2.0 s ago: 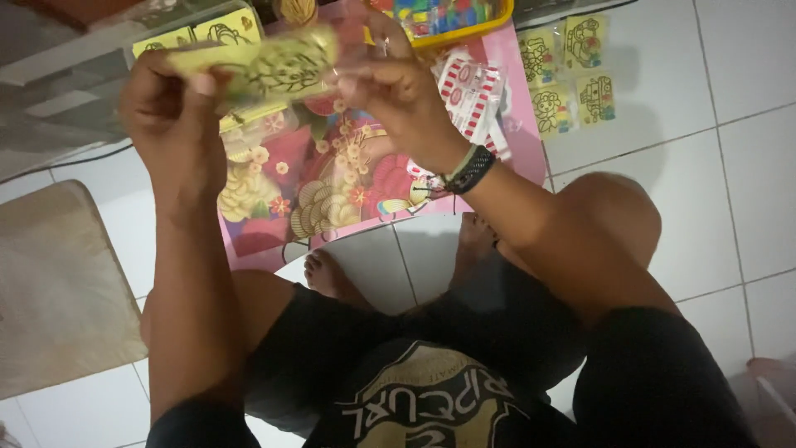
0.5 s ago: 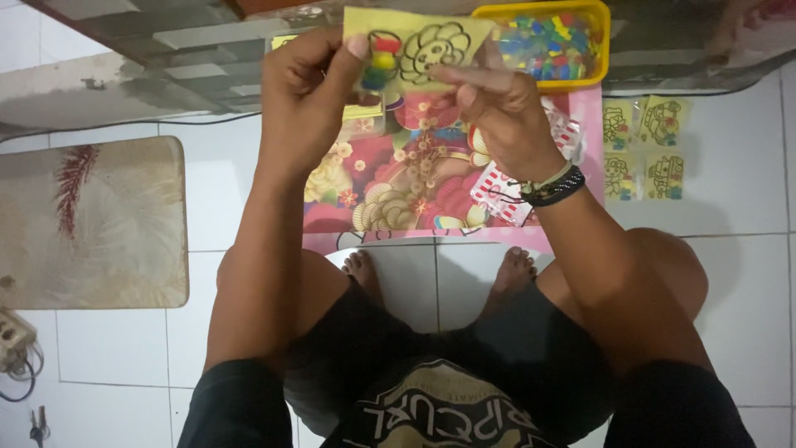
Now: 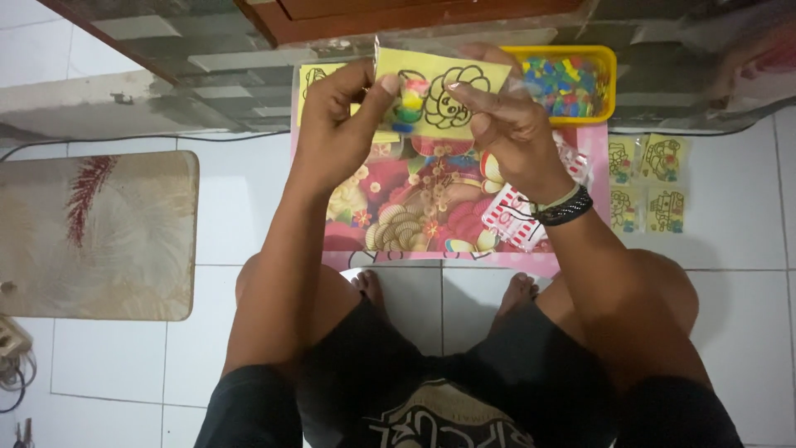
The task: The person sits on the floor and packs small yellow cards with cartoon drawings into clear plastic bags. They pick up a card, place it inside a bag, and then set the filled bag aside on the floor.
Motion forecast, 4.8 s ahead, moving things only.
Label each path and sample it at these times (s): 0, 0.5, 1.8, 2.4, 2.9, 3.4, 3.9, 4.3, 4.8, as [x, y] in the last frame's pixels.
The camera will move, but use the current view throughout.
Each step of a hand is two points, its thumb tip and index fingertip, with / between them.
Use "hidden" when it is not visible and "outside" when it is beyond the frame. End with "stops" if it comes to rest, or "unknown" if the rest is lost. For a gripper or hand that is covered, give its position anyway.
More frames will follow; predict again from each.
yellow flower card in clear bag with colored packets: [438, 95] [435, 105] [447, 66] [410, 54] [401, 61] [403, 76] [415, 99] [415, 111] [408, 116]
left hand: [394, 77]/[377, 115] [395, 78]/[363, 116] [395, 51]/[401, 85] [360, 57]/[385, 52] [349, 67]/[407, 51] [367, 80]/[374, 74] [387, 100]/[385, 101] [397, 107]/[389, 111] [394, 103]/[389, 106]
right hand: [473, 118]/[453, 93] [431, 147]/[426, 97] [452, 111]/[454, 66] [469, 68]/[465, 54] [434, 45]/[447, 53] [458, 58]/[455, 61] [455, 84]/[453, 86] [434, 125]/[421, 115] [429, 128]/[420, 138]

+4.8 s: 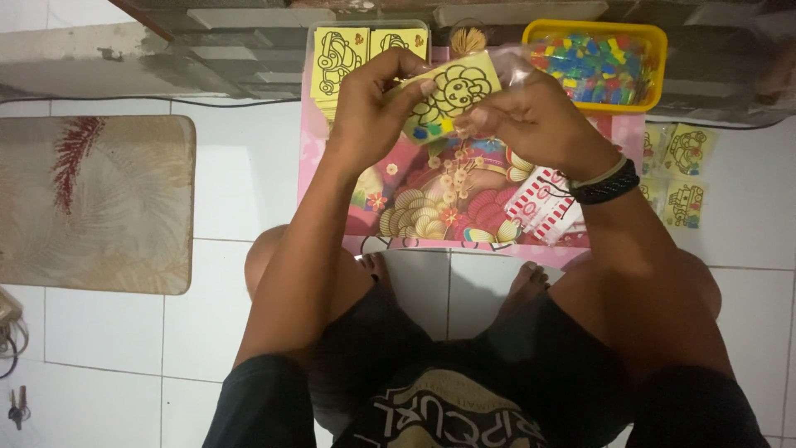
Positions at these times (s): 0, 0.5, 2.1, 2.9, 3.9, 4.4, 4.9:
yellow flower card in clear bag with colored packets: [445, 98] [444, 103] [393, 164] [396, 161] [440, 176] [439, 174] [449, 162]
thin wooden toothpick: hidden hidden hidden [484, 25] [465, 144] hidden hidden
left hand: [431, 82]/[425, 86] [427, 87]/[416, 84] [387, 137]/[392, 136] [386, 131]/[391, 127] [442, 154]/[441, 160] [439, 150]/[442, 155] [446, 134]/[445, 136]
right hand: [471, 114]/[456, 124] [494, 74]/[481, 74] [489, 40]/[494, 41] [509, 15]/[523, 30] [465, 160]/[469, 169] [469, 161]/[468, 172] [483, 147]/[478, 147]

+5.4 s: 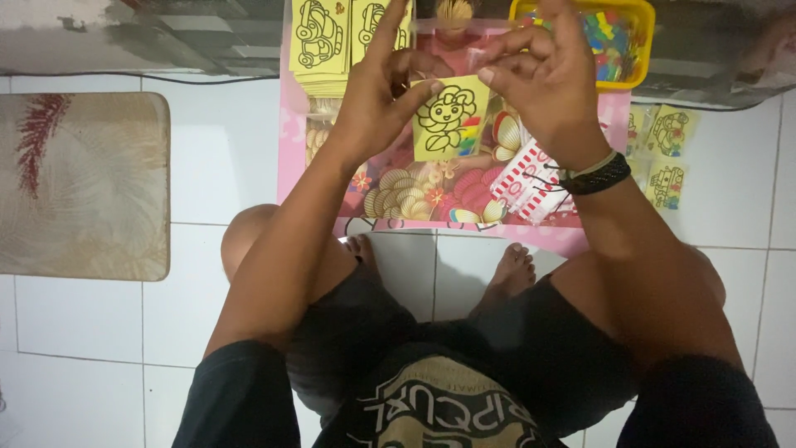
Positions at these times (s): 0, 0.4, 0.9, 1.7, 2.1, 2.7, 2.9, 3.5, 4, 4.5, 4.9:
yellow flower card in clear bag with colored packets: [449, 118] [451, 111] [432, 83] [444, 108] [455, 110] [445, 94] [464, 82] [477, 83] [478, 85] [480, 72] [524, 85]
left hand: [440, 87]/outside [431, 69]/[447, 71] [396, 39]/[411, 41] [429, 59]/[440, 61] [431, 73]/[438, 60] [434, 58]/[442, 37] [455, 51]/[461, 24] [473, 58]/[470, 39] [466, 57]/[458, 56] [462, 51]/[459, 39] [506, 63]/[495, 41]
right hand: [480, 74]/[512, 19] [487, 67]/[489, 58] [474, 84]/[468, 79] [480, 69]/[474, 67] [495, 57]/[486, 58] [485, 66]/[485, 42] [505, 55]/[512, 24] [511, 67]/[516, 47] [514, 53]/[520, 59] [510, 65]/[516, 57] [556, 75]/[567, 99]

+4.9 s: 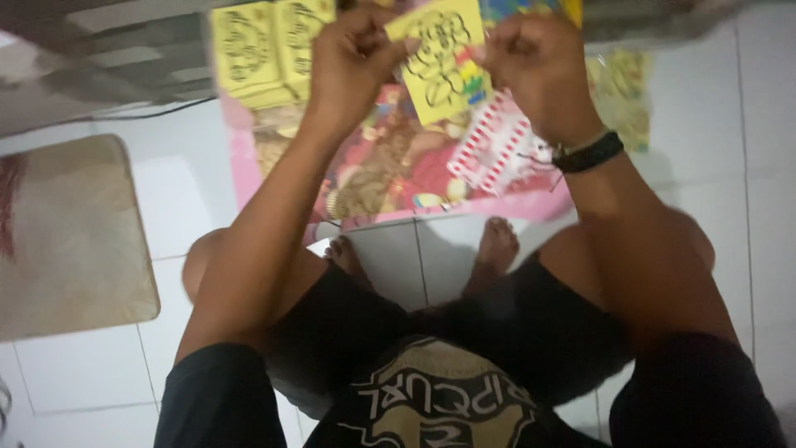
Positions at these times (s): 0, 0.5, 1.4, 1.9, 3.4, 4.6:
yellow flower card in clear bag with colored packets: [442, 60] [655, 68] [578, 139] [582, 133] [614, 114] hidden
left hand: [418, 41]/[403, 21] [600, 36]/[576, 47] [446, 95]/[445, 76] [446, 91]/[445, 71] [451, 92]/[450, 69] [314, 101]/[312, 65]
right hand: [471, 44]/[486, 66] [690, 60]/[717, 70] [583, 141]/[592, 142] [599, 138]/[606, 134] [565, 111]/[590, 102] [524, 74]/[556, 83]

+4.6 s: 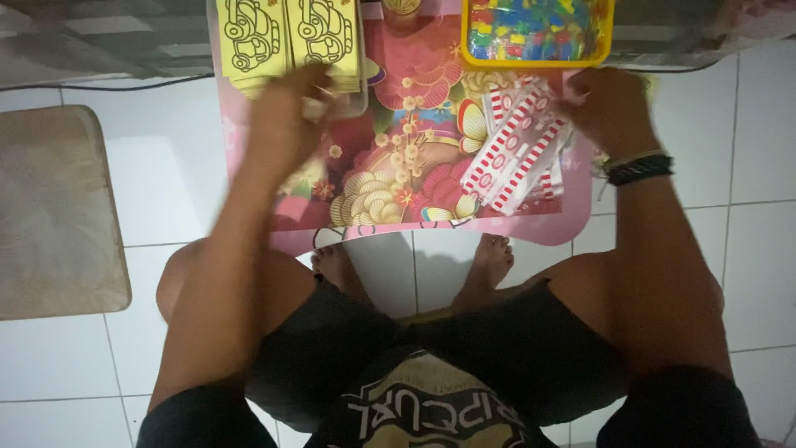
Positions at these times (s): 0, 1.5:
left hand: [333, 108]/[334, 69] [529, 166]/[548, 103]
right hand: [551, 99]/[583, 114] [526, 158]/[524, 150]

